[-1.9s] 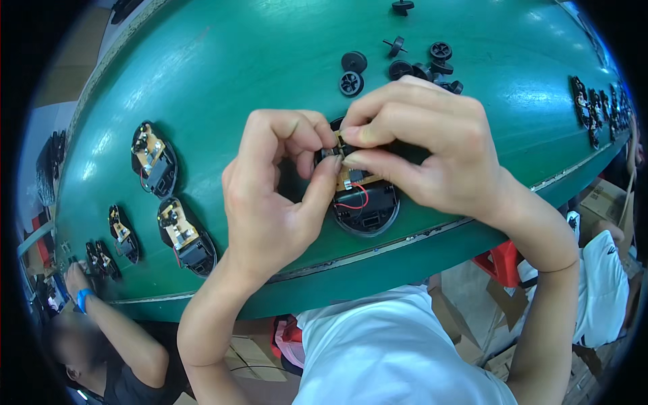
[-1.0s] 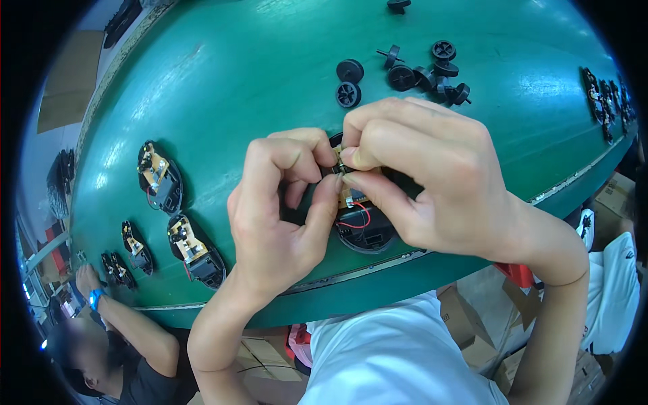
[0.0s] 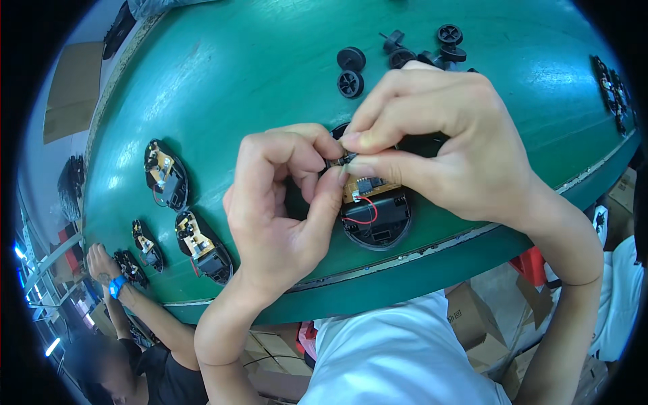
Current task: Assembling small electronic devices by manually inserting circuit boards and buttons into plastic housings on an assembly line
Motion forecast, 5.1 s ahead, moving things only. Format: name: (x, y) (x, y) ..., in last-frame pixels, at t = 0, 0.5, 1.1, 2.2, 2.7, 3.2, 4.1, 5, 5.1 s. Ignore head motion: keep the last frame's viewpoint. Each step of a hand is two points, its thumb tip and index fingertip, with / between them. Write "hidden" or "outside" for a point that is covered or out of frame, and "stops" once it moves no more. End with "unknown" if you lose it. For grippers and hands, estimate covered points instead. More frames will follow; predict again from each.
black mouse base with circuit board: (204, 246) (204, 246) (204, 246) (245, 263) (240, 269) stops
black scroll wheel: (349, 156) (365, 160) stops
black scroll wheel: (350, 83) (350, 83) (367, 65) (235, 228) (233, 238) (227, 243) (234, 240) (233, 237) (230, 244)
left hand: (335, 169)/(310, 153) (324, 185)/(310, 168) (237, 268)/(210, 253) (244, 226)/(220, 220) (247, 230)/(215, 222) (248, 230)/(217, 221) (248, 230)/(214, 219) (247, 233)/(216, 223) (246, 232)/(215, 225)
right hand: (374, 160)/(371, 144) (431, 40)/(429, 25) (390, 82)/(367, 60) (252, 224)/(225, 219) (255, 235)/(227, 229) (251, 241)/(225, 238) (264, 227)/(241, 224) (263, 235)/(255, 222) (257, 234)/(249, 226)

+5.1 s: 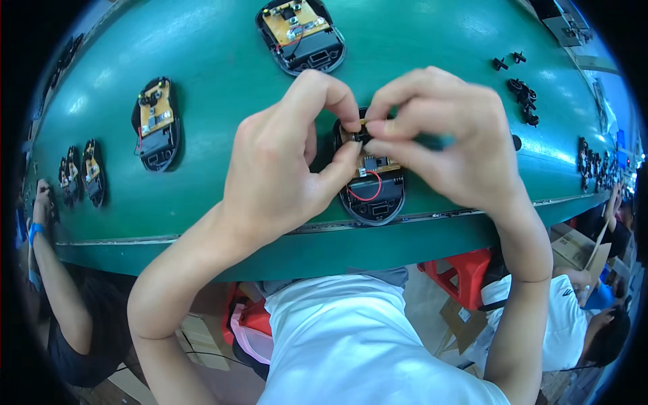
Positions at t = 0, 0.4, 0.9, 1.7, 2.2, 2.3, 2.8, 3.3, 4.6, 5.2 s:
black mouse base with circuit board: (369, 168) (375, 168) (387, 179) stops
black mouse base with circuit board: (300, 33) (300, 33) (300, 33) (345, 89) (336, 81) (339, 81) (346, 83) (342, 89) (345, 83) (359, 81)
black scroll wheel: (366, 136) (371, 134) (386, 147) stops
black scroll wheel: hidden (503, 65) (503, 65) (361, 44) (324, 42) (325, 40) (333, 46) (333, 52) (356, 49) (356, 49)
left hand: (343, 144)/(339, 112) (348, 146)/(340, 113) (237, 76)/(242, 42) (326, 58)/(330, 20) (315, 51)/(315, 17) (317, 50)/(314, 14) (314, 52)/(318, 19) (320, 49)/(320, 8) (319, 62)/(323, 18) (138, 110)/(139, 88)
right hand: (378, 145)/(387, 130) (383, 140)/(384, 127) (511, 67)/(510, 53) (370, 56)/(372, 30) (340, 52)/(327, 29) (335, 51)/(323, 28) (342, 54)/(338, 30) (354, 53)/(350, 31) outside (517, 14)/(532, 11)

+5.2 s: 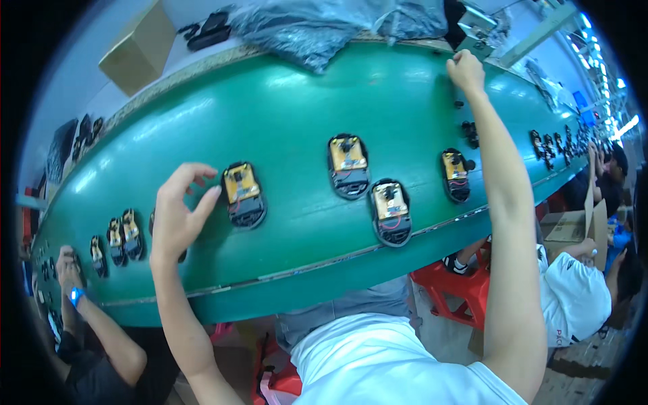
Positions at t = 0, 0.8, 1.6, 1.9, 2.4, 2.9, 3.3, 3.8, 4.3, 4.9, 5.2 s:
black mouse base with circuit board: (243, 194) (269, 198) (291, 210) (292, 211) (292, 212) (284, 213) (284, 213) (285, 216) (288, 214) (312, 207) (342, 200)
black scroll wheel: hidden (415, 60) (290, 185) (287, 186) (296, 183) (289, 191) (289, 185) (290, 189) (291, 187) (322, 182) (339, 179)
left hand: (211, 190)/(209, 175) (251, 186)/(245, 184) (282, 193)/(278, 179) (284, 195)/(280, 180) (284, 196)/(281, 179) (280, 194)/(276, 164) (281, 194)/(281, 160) (282, 196)/(283, 166) (284, 195)/(280, 172) (293, 195)/(293, 181) (307, 193)/(309, 178)
right hand: (442, 65)/(452, 54) (411, 57)/(406, 62) (297, 195)/(295, 176) (299, 193)/(291, 173) (312, 183)/(297, 169) (305, 192)/(292, 176) (305, 190)/(296, 172) (310, 192)/(300, 179) (309, 192)/(301, 177) (404, 133)/(400, 116) (496, 160)/(510, 133)

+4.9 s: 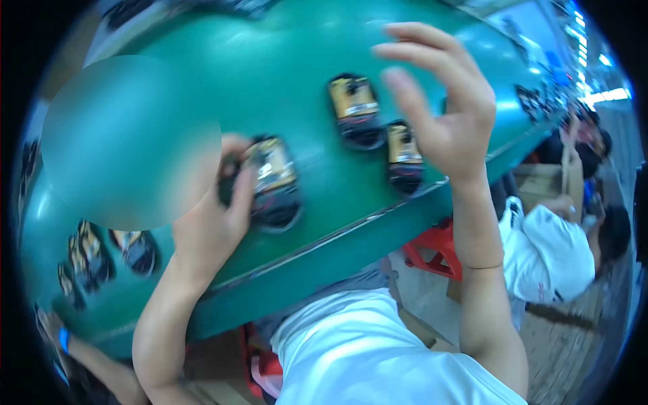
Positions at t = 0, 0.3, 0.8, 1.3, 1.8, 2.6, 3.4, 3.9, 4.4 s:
black mouse base with circuit board: (462, 124) (462, 124) (462, 124) (462, 124) (469, 101) (494, 104) stops
black mouse base with circuit board: (271, 182) (317, 168) stops
black scroll wheel: (285, 148) (325, 138) stops
bunch of black scroll wheels: (472, 83) (472, 83) (464, 67) hidden hidden (238, 91) (249, 88) (254, 76) (261, 78)
left hand: (246, 166)/(243, 148) (263, 160)/(263, 141) (250, 169)/(252, 146) (248, 173)/(253, 150) (258, 174)/(262, 152) (233, 174)/(242, 168) outside unknown
right hand: (392, 75)/(388, 53) (482, 112)/(497, 85) (453, 65)/(444, 55) (471, 124)/(467, 111) (480, 103)/(481, 102) (215, 67)/(213, 63) (238, 94)/(231, 81) (243, 90)/(236, 76) (250, 84)/(243, 71)

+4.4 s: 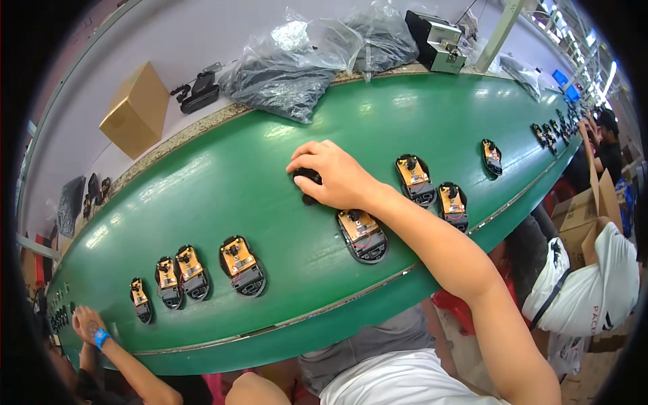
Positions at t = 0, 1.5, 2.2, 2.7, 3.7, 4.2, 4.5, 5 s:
black mouse base with circuit board: (242, 265) (242, 265) (287, 260) (295, 265) (313, 269) (312, 274) (311, 273) (342, 256)
bunch of black scroll wheels: (308, 177) (327, 160) (379, 146) stops
black scroll wheel: (309, 198) (309, 198) (309, 198) (309, 198) (315, 227) (290, 242) (292, 249) (315, 240)
left hand: (87, 282)/(90, 281) (293, 259)/(314, 255) (290, 270)/(278, 241) (276, 263)/(271, 252) (289, 263)/(282, 253) (288, 263)/(280, 253) (284, 261)/(275, 251) (319, 248)/(309, 229)
right hand: (300, 182)/(294, 171) (317, 163)/(316, 144) (339, 202)/(333, 187) (322, 227)/(315, 222) (310, 237)/(310, 224) (297, 253)/(292, 239) (295, 263)/(291, 244) (331, 251)/(322, 234)

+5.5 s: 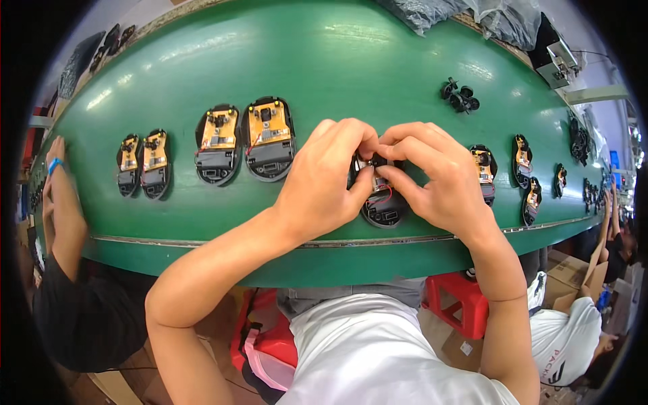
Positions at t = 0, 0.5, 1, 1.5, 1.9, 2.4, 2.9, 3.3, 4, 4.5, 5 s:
black mouse base with circuit board: (380, 188) (383, 189) (382, 192) (397, 187) stops
black mouse base with circuit board: (268, 139) (268, 139) (268, 139) (268, 139) (280, 139) (343, 173) (343, 180) (343, 175) (350, 181) (355, 178) (355, 178)
black mouse base with circuit board: (218, 144) (218, 144) (218, 144) hidden hidden hidden hidden hidden hidden (295, 156) (306, 176)
black scroll wheel: (379, 160) (382, 160) (378, 161) (405, 159) (405, 159) (405, 159) (405, 159) (405, 159) (405, 159) (405, 159) hidden
black scroll wheel: hidden hidden hidden hidden (474, 117) (446, 125) (342, 151) (341, 147) (352, 152) stops
black scroll wheel: hidden hidden hidden hidden hidden hidden hidden hidden (458, 109) (450, 107) (374, 138)
left hand: (365, 168)/(369, 146) (367, 167)/(366, 149) (373, 165)/(368, 151) (295, 108)/(297, 95) (261, 120)/(260, 108) (320, 153)/(321, 139) (329, 154)/(332, 137) (327, 143)/(329, 124) (337, 152)/(345, 131) (279, 132)/(291, 118) (293, 152)/(301, 128)
right hand: (389, 170)/(390, 155) (392, 166)/(392, 152) (383, 165)/(381, 153) (479, 119)/(480, 110) (465, 121)/(473, 111) (442, 133)/(435, 113) (356, 159)/(352, 139) (360, 140)/(360, 125) (364, 157)/(361, 136) (447, 117)/(456, 103) (380, 148)/(372, 123)

